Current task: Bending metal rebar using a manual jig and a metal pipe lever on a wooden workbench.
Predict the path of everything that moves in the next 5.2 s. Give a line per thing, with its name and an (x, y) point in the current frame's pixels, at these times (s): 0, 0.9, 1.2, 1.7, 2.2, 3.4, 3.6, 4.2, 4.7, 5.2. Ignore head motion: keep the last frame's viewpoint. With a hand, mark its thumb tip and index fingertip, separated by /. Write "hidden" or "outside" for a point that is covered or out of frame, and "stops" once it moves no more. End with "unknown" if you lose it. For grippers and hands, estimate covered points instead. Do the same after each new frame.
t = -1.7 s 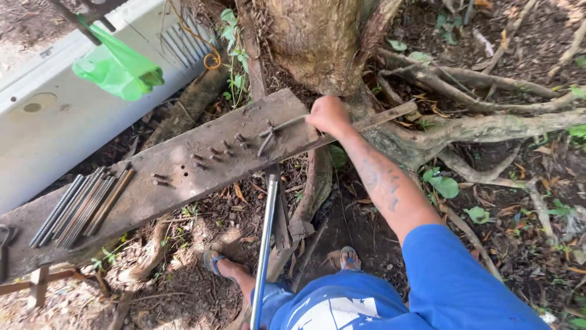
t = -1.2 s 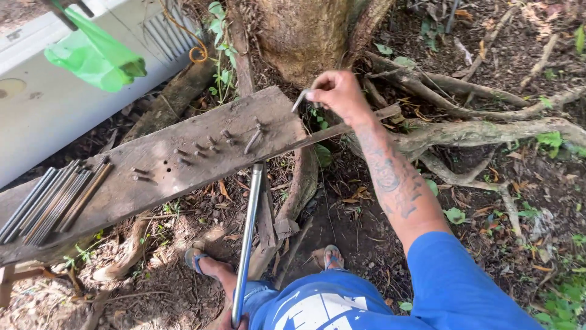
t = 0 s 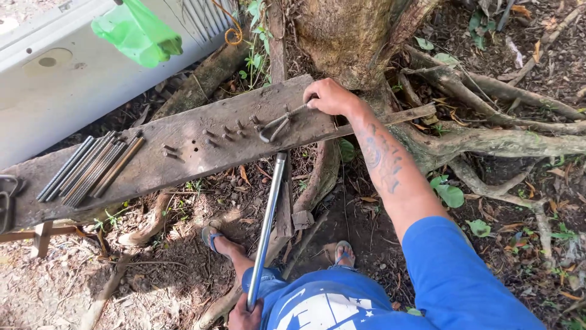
long shiny metal pipe: (266, 233) (267, 230) (269, 229) (265, 240) (260, 239) (262, 237) (261, 234) (279, 209) (281, 203) (292, 205)
hooked rebar piece: (282, 118) (279, 113) (277, 115) (274, 119) (273, 119) (265, 121) (261, 121) (257, 121) (249, 129) (248, 130)
left hand: (261, 301)/(254, 295) (264, 299)/(257, 300) (265, 298)/(259, 296) (265, 311)/(257, 307) (263, 311)/(257, 308) (269, 298)/(283, 300) (270, 289)/(287, 288) (309, 259)/(320, 262) (314, 251)/(325, 255) (328, 252)/(337, 256)
right hand: (309, 105)/(307, 103) (308, 104)/(304, 100) (307, 109)/(306, 105) (305, 112)/(302, 109) (304, 114)/(300, 110) (296, 118)/(291, 112) (291, 117)/(285, 111) (284, 118)/(280, 113) (276, 124)/(272, 120) (270, 127)/(269, 121)

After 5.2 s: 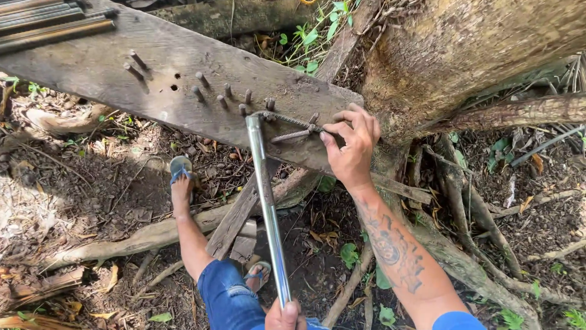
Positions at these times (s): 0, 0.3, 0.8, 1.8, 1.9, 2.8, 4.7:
long shiny metal pipe: (271, 225) (287, 212) (307, 223) (352, 247) (362, 236) (356, 235) (241, 203)
hooked rebar piece: (292, 121) (292, 115) (352, 142) (367, 141) (364, 136) (360, 130) (377, 106)
left hand: (290, 305)/(295, 312) (320, 286)/(325, 291) unknown
right hand: (321, 134)/(326, 128) (322, 129)/(327, 125) (374, 156)/(376, 156) (394, 156)/(401, 154) (393, 152)/(399, 150) (389, 146)/(395, 145) (406, 115)/(405, 115)

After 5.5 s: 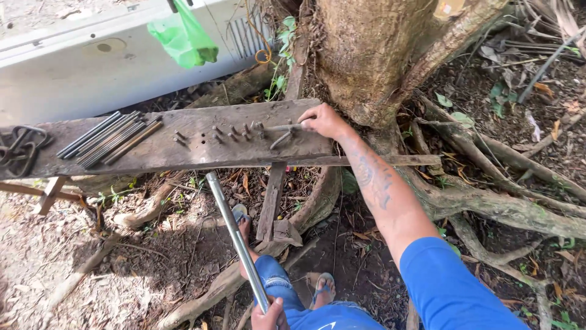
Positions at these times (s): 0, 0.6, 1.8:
long shiny metal pipe: (239, 246) (232, 251) (225, 257)
hooked rebar piece: (279, 128) (311, 120) (277, 133)
left hand: (279, 300)/(276, 304) (273, 303)/(270, 308) (265, 305)/(264, 308)
right hand: (303, 125)/(299, 120) (306, 120)/(302, 118) (262, 156)/(265, 150)

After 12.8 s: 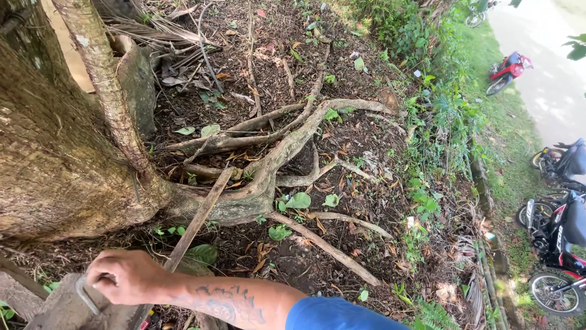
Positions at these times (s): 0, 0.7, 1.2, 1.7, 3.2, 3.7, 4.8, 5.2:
hooked rebar piece: (87, 298) (68, 315) outside outside outside outside outside outside
right hand: (96, 283)/(99, 285) (97, 285)/(88, 276) (87, 303)/(80, 297) (101, 290)/(93, 289) (112, 290)/(108, 290) (118, 291)/(114, 292) (113, 293)/(114, 298) (125, 284)/(128, 288)

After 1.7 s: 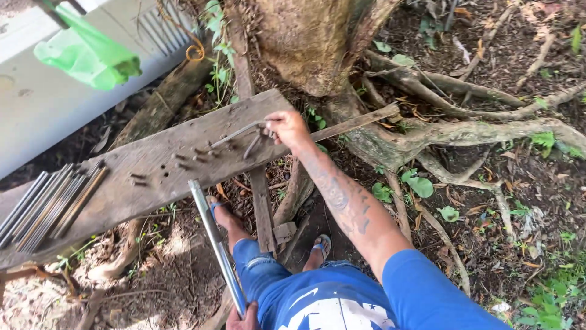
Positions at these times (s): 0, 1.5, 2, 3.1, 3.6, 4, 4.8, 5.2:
long shiny metal pipe: (220, 252) (267, 229) (264, 225) (249, 214) (249, 213) (259, 206) (267, 224) (250, 226)
hooked rebar piece: (240, 132) (241, 141) (241, 140) (236, 142) (246, 145) (247, 139) (246, 134) (247, 139)
left hand: (253, 303)/(249, 307) (272, 293)/(263, 300) (272, 291)/(264, 301) (244, 275)/(238, 284) (231, 269)/(226, 273) (243, 269)/(241, 279) (266, 261)/(270, 269) (239, 264)/(243, 269)
right hand: (267, 125)/(264, 120) (271, 130)/(269, 128) (273, 134)/(271, 132) (269, 132)/(268, 136) (279, 133)/(278, 138) (279, 129)/(278, 131) (276, 122)/(277, 125) (280, 131)/(276, 130)

